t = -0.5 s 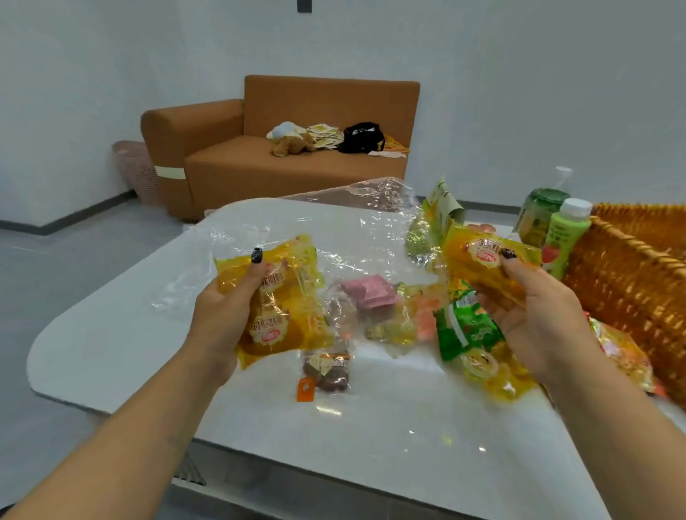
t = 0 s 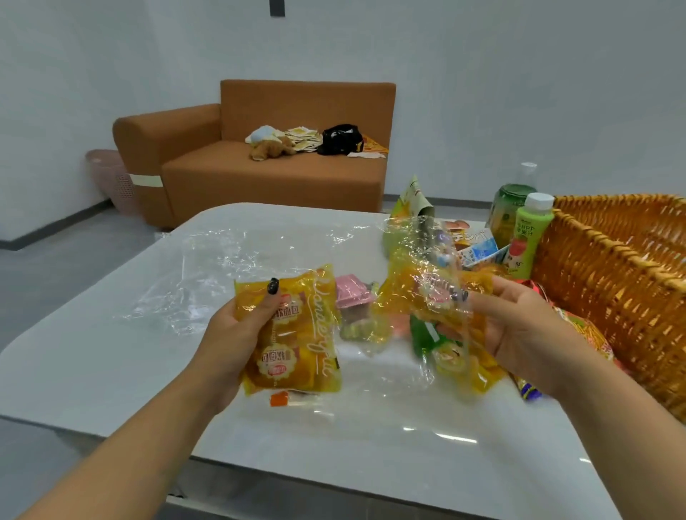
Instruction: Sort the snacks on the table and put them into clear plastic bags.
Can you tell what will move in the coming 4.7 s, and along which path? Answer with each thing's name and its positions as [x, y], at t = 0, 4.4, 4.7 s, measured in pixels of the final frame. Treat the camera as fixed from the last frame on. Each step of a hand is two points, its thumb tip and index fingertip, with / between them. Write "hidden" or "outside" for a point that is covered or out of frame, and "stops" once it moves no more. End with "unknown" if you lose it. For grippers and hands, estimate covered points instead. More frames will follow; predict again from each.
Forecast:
clear plastic bag with bread packets: [354, 316] [392, 356] [315, 312]
yellow bread packet: [434, 295] [327, 302] [245, 279]
left hand: [280, 293]/[285, 296] [332, 317]/[338, 306] [255, 289]/[269, 284]

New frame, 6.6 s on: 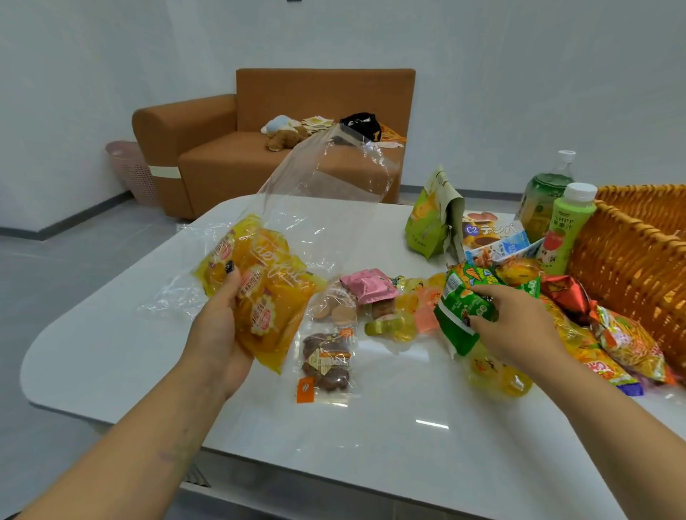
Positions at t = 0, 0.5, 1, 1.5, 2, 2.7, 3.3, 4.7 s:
clear plastic bag with bread packets: [295, 244] [332, 267] [331, 268] [355, 294] [368, 303] [383, 328] [391, 338] [359, 271]
yellow bread packet: [229, 255] [270, 257] [270, 257] [286, 257] [302, 262] [324, 271] [337, 279] [299, 250]
green snack packet: [464, 314] [545, 215] [538, 228] [523, 234] [513, 288] [459, 338] [442, 350] [438, 373]
green snack packet: [520, 289] [520, 289] [520, 289] [520, 289] [520, 289] [520, 289] [520, 289] [429, 316]
left hand: [242, 267]/[268, 262] [279, 276]/[297, 273] [280, 279]/[294, 275] [290, 281]/[289, 275] [301, 287]/[298, 277] [316, 295]/[311, 284] [327, 304]/[326, 297] [307, 268]/[307, 272]
right hand: [468, 318]/[469, 284] [556, 250]/[545, 218] [557, 257]/[528, 226] [528, 256]/[520, 244] [511, 272]/[492, 268] [457, 327]/[452, 331] [450, 352]/[431, 324] [426, 331]/[427, 292]

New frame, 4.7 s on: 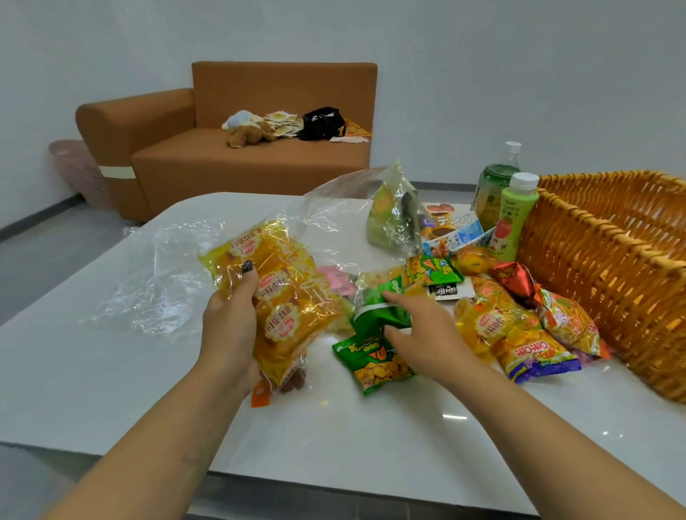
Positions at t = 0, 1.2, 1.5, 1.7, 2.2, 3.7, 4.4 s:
clear plastic bag with bread packets: [311, 268] [362, 318] [360, 327] [357, 319] [336, 293] [316, 256] [347, 316]
yellow bread packet: [247, 249] [301, 265] [311, 270] [300, 258] [276, 256] [253, 242] [289, 266]
yellow bread packet: [485, 325] [443, 301] [415, 350] [400, 337] [371, 303] [350, 251] [379, 336]
yellow bread packet: [495, 295] hidden hidden hidden hidden [469, 262] [442, 277]
left hand: [255, 267]/[258, 272] [292, 288]/[289, 278] [300, 294]/[297, 282] [289, 294]/[298, 281] [276, 289]/[304, 289] [263, 260]/[289, 261] [279, 295]/[288, 288]
right hand: [381, 324]/[382, 285] [454, 304]/[443, 264] [408, 333]/[407, 306] [398, 319]/[410, 291] [416, 252]/[402, 239] [475, 263]/[474, 256] [442, 280]/[429, 268]

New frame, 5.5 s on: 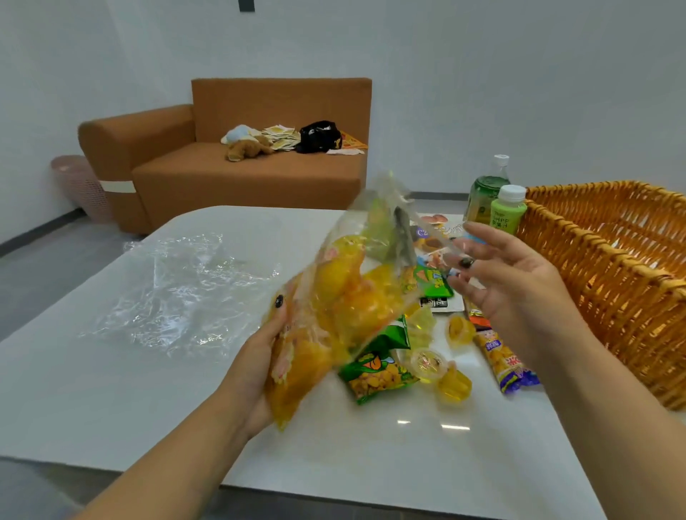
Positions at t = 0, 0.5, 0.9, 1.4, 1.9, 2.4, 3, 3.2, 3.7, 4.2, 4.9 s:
clear plastic bag with bread packets: [343, 300] [334, 313] [362, 358] [357, 377] [374, 387] [383, 387] [383, 380] [386, 388] [386, 397] stops
yellow bread packet: [338, 279] [340, 297] [356, 316] [361, 343] [371, 358] [379, 355] [380, 346] [382, 354] [382, 356] [380, 357] [383, 362]
right hand: [459, 266]/[458, 226] [382, 315]/[378, 267] [391, 307]/[409, 316] [402, 310]/[382, 301] [428, 308]/[403, 306] [450, 316]/[436, 313] [470, 292]/[446, 302] [484, 268]/[447, 317] [450, 290]/[446, 316] [463, 330]/[435, 305] [495, 351]/[460, 309]

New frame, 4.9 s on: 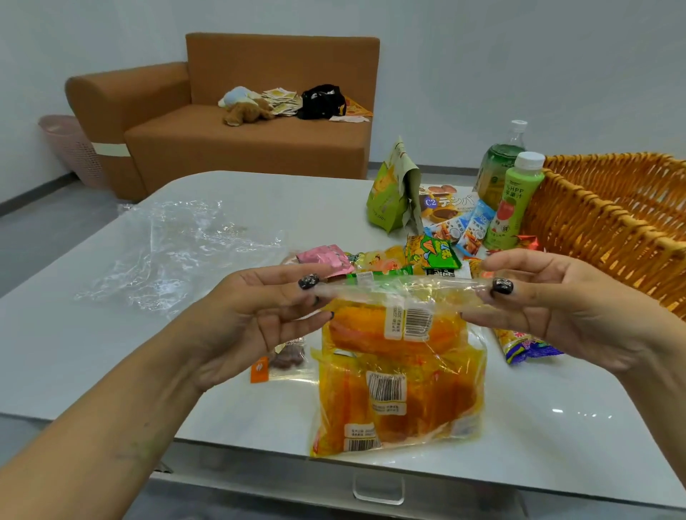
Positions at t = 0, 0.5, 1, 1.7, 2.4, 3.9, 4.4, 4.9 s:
clear plastic bag with bread packets: [400, 367] [402, 375] [402, 393] [381, 431] [387, 442] [380, 444] [382, 361] [402, 309]
yellow bread packet: [397, 327] [398, 337] [394, 342] [366, 368] [384, 377] [363, 376] [376, 312] [393, 260]
left hand: [324, 302]/[338, 277] [323, 334]/[330, 296] [316, 332]/[333, 307] [311, 355]/[309, 324] [387, 446]/[393, 344] [316, 361]/[322, 351] [304, 303]/[324, 302] [308, 236]/[337, 241]
right hand: [519, 316]/[479, 275] [546, 350]/[509, 312] [495, 338]/[474, 321] [436, 361]/[431, 363] [436, 358]/[432, 352] [417, 368]/[410, 373] [451, 312]/[436, 304] [485, 254]/[449, 239]

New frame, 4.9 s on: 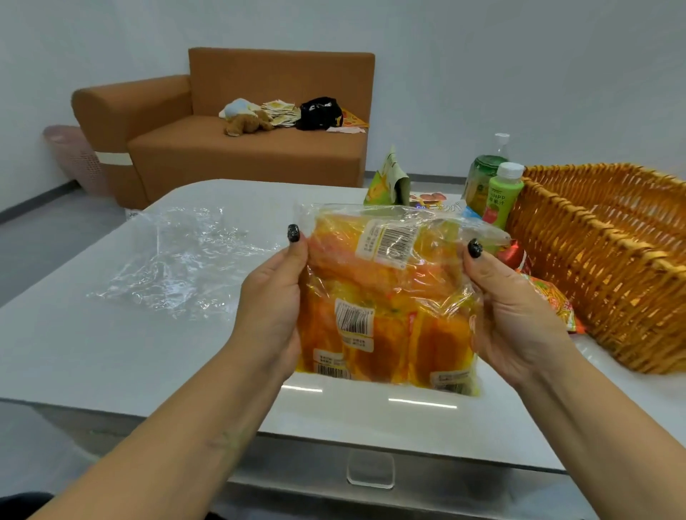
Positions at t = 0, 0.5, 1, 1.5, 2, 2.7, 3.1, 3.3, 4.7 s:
clear plastic bag with bread packets: [388, 300] [362, 287] [358, 296] [345, 300] [354, 301] [393, 309] [483, 265] [631, 190] [670, 264]
yellow bread packet: [381, 257] [360, 250] [366, 267] [341, 260] [358, 262] [412, 286] [513, 223] outside hidden
left hand: [305, 236]/[331, 241] [293, 221]/[312, 230] [336, 227]/[341, 243] [273, 233]/[293, 244] [289, 230]/[307, 238] [346, 239]/[372, 251] [414, 203]/[415, 176] [523, 190]/[492, 143] [684, 297]/[608, 272]
right hand: [459, 251]/[430, 239] [434, 254]/[419, 251] [376, 294]/[378, 250] [417, 277]/[407, 260] [432, 291]/[419, 276] [408, 337]/[397, 282] [504, 278]/[497, 247] [652, 205]/[670, 180] [642, 233]/[649, 244]

